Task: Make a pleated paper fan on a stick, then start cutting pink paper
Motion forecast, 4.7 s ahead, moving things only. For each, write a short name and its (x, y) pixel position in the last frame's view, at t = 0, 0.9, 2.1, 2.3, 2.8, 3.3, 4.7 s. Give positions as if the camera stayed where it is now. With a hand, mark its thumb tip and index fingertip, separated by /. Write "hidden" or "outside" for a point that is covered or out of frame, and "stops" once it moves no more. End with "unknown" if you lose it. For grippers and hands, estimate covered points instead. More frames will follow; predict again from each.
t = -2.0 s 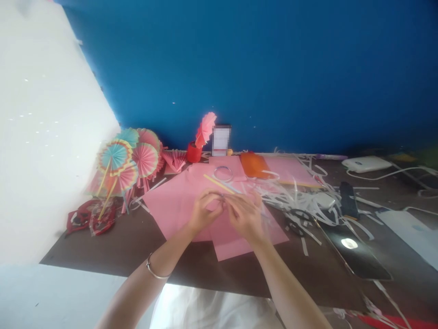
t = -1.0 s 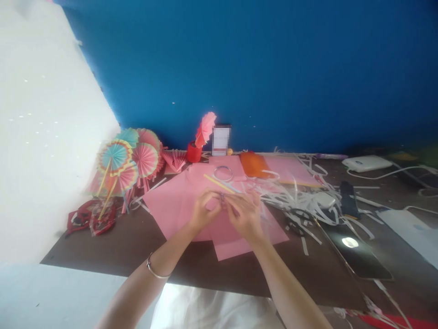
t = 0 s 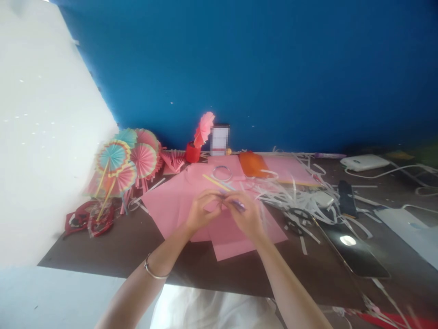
right hand: (226, 200)/(225, 203) (226, 201)/(226, 204) (226, 201)/(225, 205) (226, 201)/(225, 203) (227, 201)/(226, 204) (228, 202)/(226, 201) (235, 196)/(233, 197)

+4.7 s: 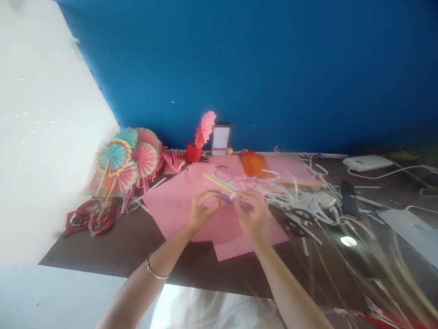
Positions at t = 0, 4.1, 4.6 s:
purple pleated paper fan: (231, 200) (203, 192) (203, 206)
left hand: (220, 198)/(223, 198) (191, 182)/(189, 173) (197, 186)/(199, 181)
right hand: (237, 196)/(235, 197) (233, 188)/(234, 193) (241, 189)/(242, 189)

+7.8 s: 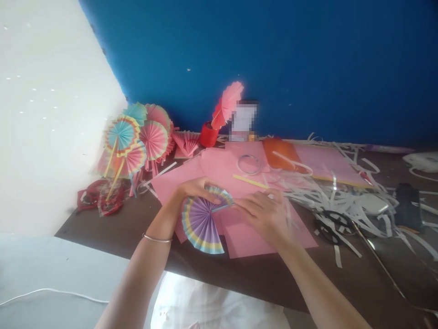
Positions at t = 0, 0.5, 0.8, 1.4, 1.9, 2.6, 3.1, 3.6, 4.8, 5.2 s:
purple pleated paper fan: (203, 222) (202, 224) (202, 224) (202, 225) (202, 226) (199, 228) (213, 214) (225, 200) (222, 193) (223, 195)
light blue paper stick: (225, 207) (224, 211) (221, 213) (219, 212) (218, 210) (226, 201) (218, 172) (206, 160) (195, 171) (197, 178)
yellow paper stick: (251, 182) (251, 182) (251, 182) (251, 182) (251, 182) (251, 182) (252, 182) (255, 176) (242, 192) (240, 195)
left hand: (220, 204)/(230, 195) (220, 206)/(230, 196) (220, 206)/(230, 197) (221, 208)/(233, 196) (220, 210)/(232, 199) (218, 213)/(230, 201) (216, 191)/(220, 183) (212, 184)/(215, 175) (209, 188)/(212, 181) (210, 193)/(214, 186)
right hand: (238, 204)/(236, 204) (233, 208)/(232, 205) (229, 210)/(227, 211) (223, 212)/(224, 214) (219, 210)/(222, 211) (226, 199)/(229, 187) (260, 184)/(260, 186) (266, 188)/(259, 179) (267, 198)/(254, 194) (267, 199)/(251, 197)

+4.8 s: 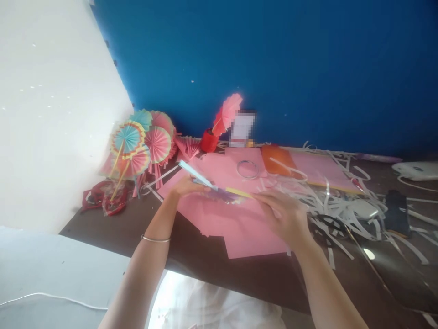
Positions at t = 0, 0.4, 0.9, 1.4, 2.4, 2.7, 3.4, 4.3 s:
purple pleated paper fan: (222, 196) (222, 197) (223, 198) (221, 196) (218, 194) (220, 195) (216, 180) (224, 179)
light blue paper stick: (196, 175) (199, 181) (199, 180) (194, 175) (207, 160) (219, 163) (232, 168) (252, 166)
left hand: (209, 190)/(212, 184) (211, 195)/(215, 189) (211, 195)/(217, 186) (210, 192)/(212, 186) (211, 175)/(212, 174) (213, 172)/(207, 162) (236, 197)/(242, 195) (228, 189)/(229, 188)
right hand: (264, 200)/(252, 197) (263, 201)/(249, 199) (260, 198)/(247, 198) (258, 198)/(245, 197) (250, 194)/(240, 191) (250, 196)/(242, 193) (252, 197)/(242, 194) (255, 197)/(249, 200)

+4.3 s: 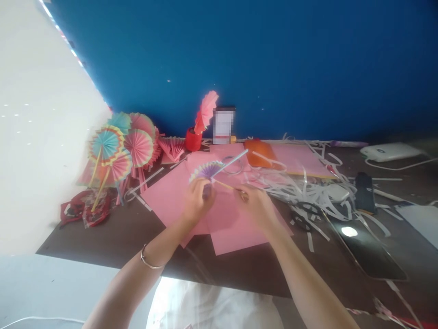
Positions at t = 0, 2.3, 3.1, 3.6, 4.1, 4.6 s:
purple pleated paper fan: (206, 177) (208, 200) (208, 201) (207, 201) (208, 199) (206, 206)
light blue paper stick: (231, 162) (224, 170) (220, 170) (220, 170) (214, 166) (222, 170)
yellow paper stick: (228, 186) (227, 195) (224, 194) (225, 194) (223, 193) (220, 197)
left hand: (210, 186)/(212, 185) (214, 192)/(210, 197) (214, 192)/(208, 197) (213, 192)/(211, 197) (203, 168)/(204, 170) (218, 184)/(217, 177)
right hand: (238, 192)/(233, 195) (233, 197)/(231, 198) (230, 197)/(229, 201) (227, 198)/(226, 200) (230, 193)/(227, 200) (227, 196)/(225, 200)

